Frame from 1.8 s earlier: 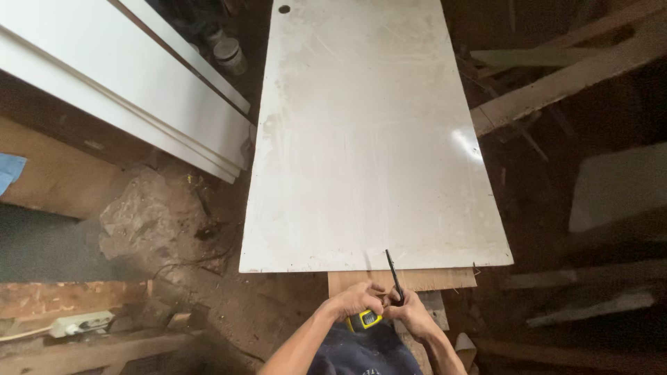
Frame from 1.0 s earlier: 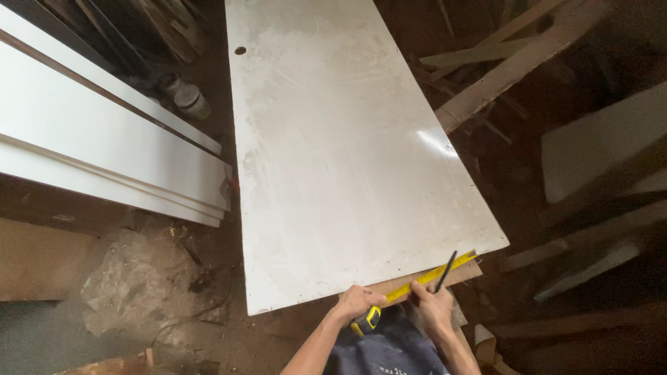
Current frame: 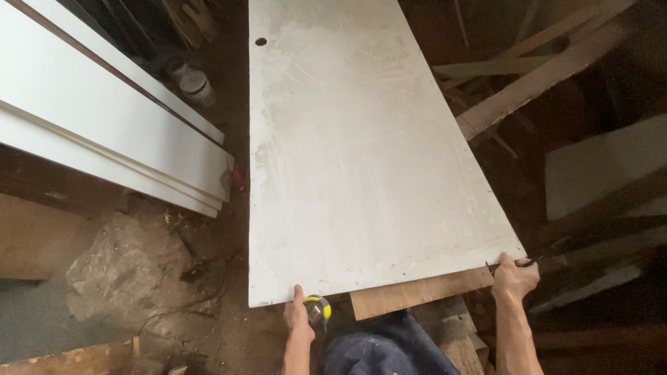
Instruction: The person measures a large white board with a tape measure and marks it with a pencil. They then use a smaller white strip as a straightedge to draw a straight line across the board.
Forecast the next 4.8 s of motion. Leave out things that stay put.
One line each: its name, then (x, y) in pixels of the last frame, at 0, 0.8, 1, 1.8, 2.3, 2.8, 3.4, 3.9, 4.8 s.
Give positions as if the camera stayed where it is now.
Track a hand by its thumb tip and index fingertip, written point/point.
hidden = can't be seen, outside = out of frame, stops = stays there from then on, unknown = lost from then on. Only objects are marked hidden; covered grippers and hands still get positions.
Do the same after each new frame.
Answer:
large white board: (352, 135) (304, 139) (310, 140) (323, 154) (299, 133) (291, 106) (307, 111) (332, 127) (365, 191)
yellow and black tape measure: (317, 310) (248, 333) (261, 332) (254, 298) (223, 324) (230, 267) (281, 299) (316, 347) (389, 350)
black pencil: (524, 261) (465, 298) (476, 284) (451, 238) (424, 263) (418, 203) (464, 226) (514, 283) (411, 296)
left hand: (296, 286)/(303, 294) (228, 308)/(232, 313) (242, 304)/(249, 308) (239, 273)/(244, 277) (209, 297)/(211, 303) (214, 243)/(219, 249) (266, 274)/(275, 282) (303, 316)/(310, 329) (418, 322)/(410, 303)
right hand: (503, 255)/(512, 261) (436, 307)/(440, 317) (451, 292)/(451, 299) (426, 244)/(429, 256) (403, 269)/(407, 281) (394, 212)/(398, 223) (440, 230)/(444, 236) (490, 273)/(497, 278) (411, 331)/(404, 318)

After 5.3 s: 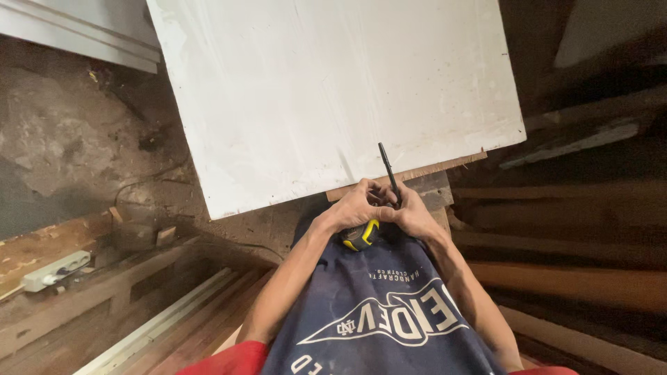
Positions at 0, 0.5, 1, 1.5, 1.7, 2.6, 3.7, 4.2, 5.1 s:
yellow and black tape measure: (360, 235) (361, 236) (361, 240) (347, 225) (348, 223) (320, 210) (319, 204) stops
black pencil: (390, 174) (384, 180) (395, 175) (492, 155) (463, 163) (493, 143) (478, 120) (474, 119) (402, 142)
left hand: (393, 218)/(380, 189) (390, 223)/(371, 183) (389, 225)/(375, 189) (366, 199)/(359, 211) (369, 197)/(359, 208) (327, 177)/(314, 184) (330, 169)/(315, 176) stops
right hand: (383, 211)/(389, 200) (383, 214)/(393, 207) (386, 218)/(402, 206) (451, 158)/(462, 173) (424, 166)/(435, 181) (459, 148)/(460, 156) (448, 133)/(476, 146) (448, 134)/(475, 146) (393, 161)/(393, 160)

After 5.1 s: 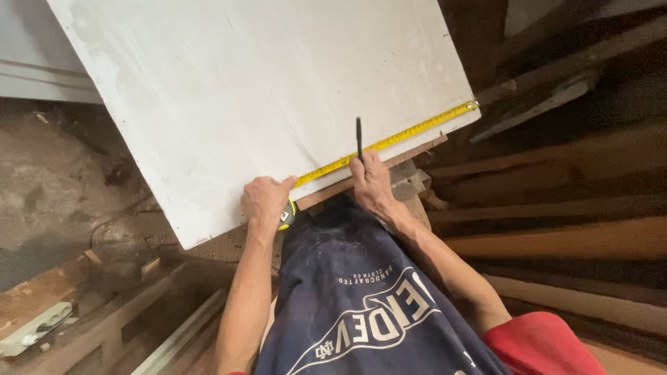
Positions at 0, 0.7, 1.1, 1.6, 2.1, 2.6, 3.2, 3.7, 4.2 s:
yellow and black tape measure: (286, 215) (292, 217) (292, 215) (292, 216) (293, 224) (303, 249) (301, 205) (291, 183) (297, 205)
black pencil: (360, 141) (332, 156) (330, 154) (329, 153) (330, 146) (329, 146) (358, 120) (358, 121) (346, 132)
left hand: (295, 180)/(280, 190) (294, 180)/(278, 189) (293, 178)/(277, 189) (294, 178)/(278, 188) (305, 190)/(289, 200) (326, 225)/(313, 226) (306, 171)/(301, 179) (289, 146)/(288, 163) (302, 167)/(299, 184)
right hand: (354, 161)/(354, 160) (310, 171)/(311, 168) (309, 170)/(310, 167) (308, 168)/(310, 164) (307, 163)/(308, 161) (312, 166)/(313, 163) (338, 134)/(331, 146) (350, 137)/(339, 149) (323, 152)/(332, 158)

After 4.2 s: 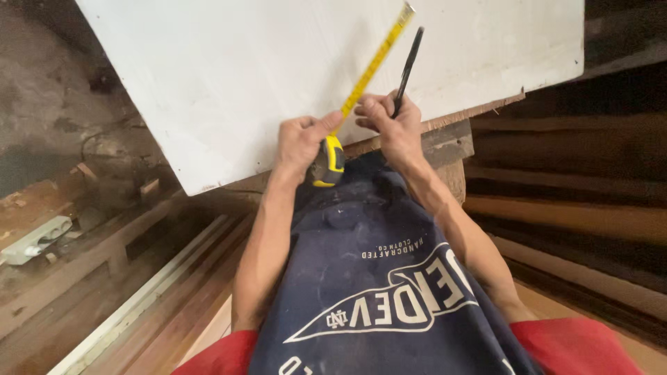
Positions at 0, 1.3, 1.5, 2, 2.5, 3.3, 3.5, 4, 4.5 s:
yellow and black tape measure: (327, 161) (313, 168) (315, 164) (316, 173) (183, 148) outside outside outside outside
black pencil: (407, 73) (487, 72) (456, 72) (424, 75) (228, 50) outside outside outside outside
left hand: (340, 114)/(332, 134) (321, 126)/(302, 138) (320, 124)/(302, 136) (334, 136)/(321, 150) (170, 94)/(187, 116) outside outside outside outside
right hand: (371, 98)/(381, 107) (460, 87)/(446, 107) (434, 89)/(424, 108) (399, 92)/(396, 108) (205, 75)/(225, 92) outside outside outside outside

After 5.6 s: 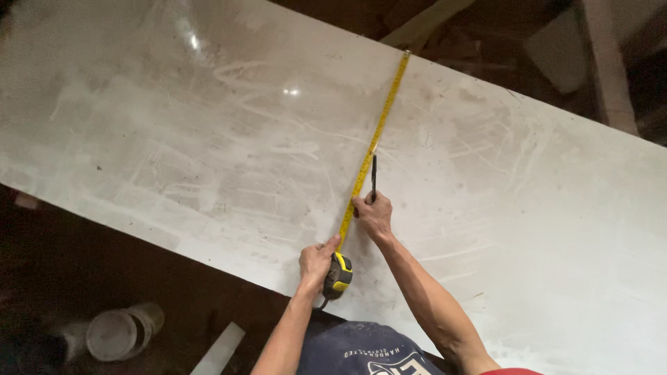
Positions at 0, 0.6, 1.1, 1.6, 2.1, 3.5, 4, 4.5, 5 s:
black pencil: (373, 180) (363, 186) (386, 181) (366, 192) (363, 179) (350, 150) stops
left hand: (338, 236)/(334, 257) (332, 233)/(327, 252) (330, 232)/(325, 247) (330, 232)/(324, 246) (331, 232)/(327, 247) (326, 230)/(323, 247) stops
right hand: (354, 196)/(366, 205) (351, 202)/(359, 212) (376, 188)/(371, 203) (347, 204)/(345, 200) (348, 199)/(346, 197) (348, 173)/(346, 173) stops

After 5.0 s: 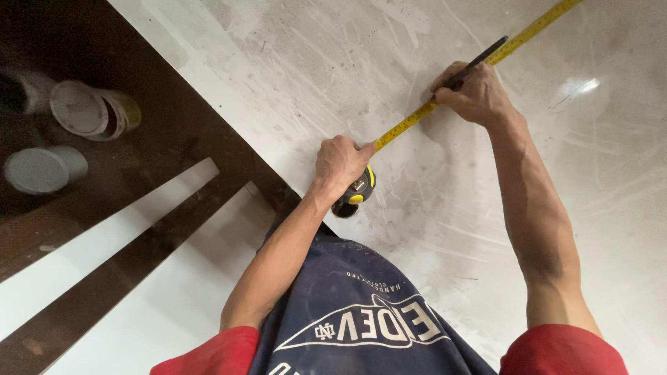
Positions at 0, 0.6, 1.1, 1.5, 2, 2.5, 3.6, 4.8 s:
yellow and black tape measure: (360, 185) (360, 208) (347, 217) (337, 216) (263, 209) (182, 166) outside outside
black pencil: (474, 64) (483, 87) (478, 90) (528, 124) (315, 157) (302, 20) outside outside
left hand: (374, 145)/(359, 163) (396, 186)/(375, 187) (384, 196)/(363, 197) (368, 194)/(350, 195) (280, 172)/(276, 185) (189, 123)/(185, 144) outside outside
right hand: (441, 91)/(438, 88) (448, 94)/(444, 92) (445, 97)/(444, 94) (494, 111)/(482, 113) (291, 174)/(298, 184) (257, 44)/(268, 63) outside outside

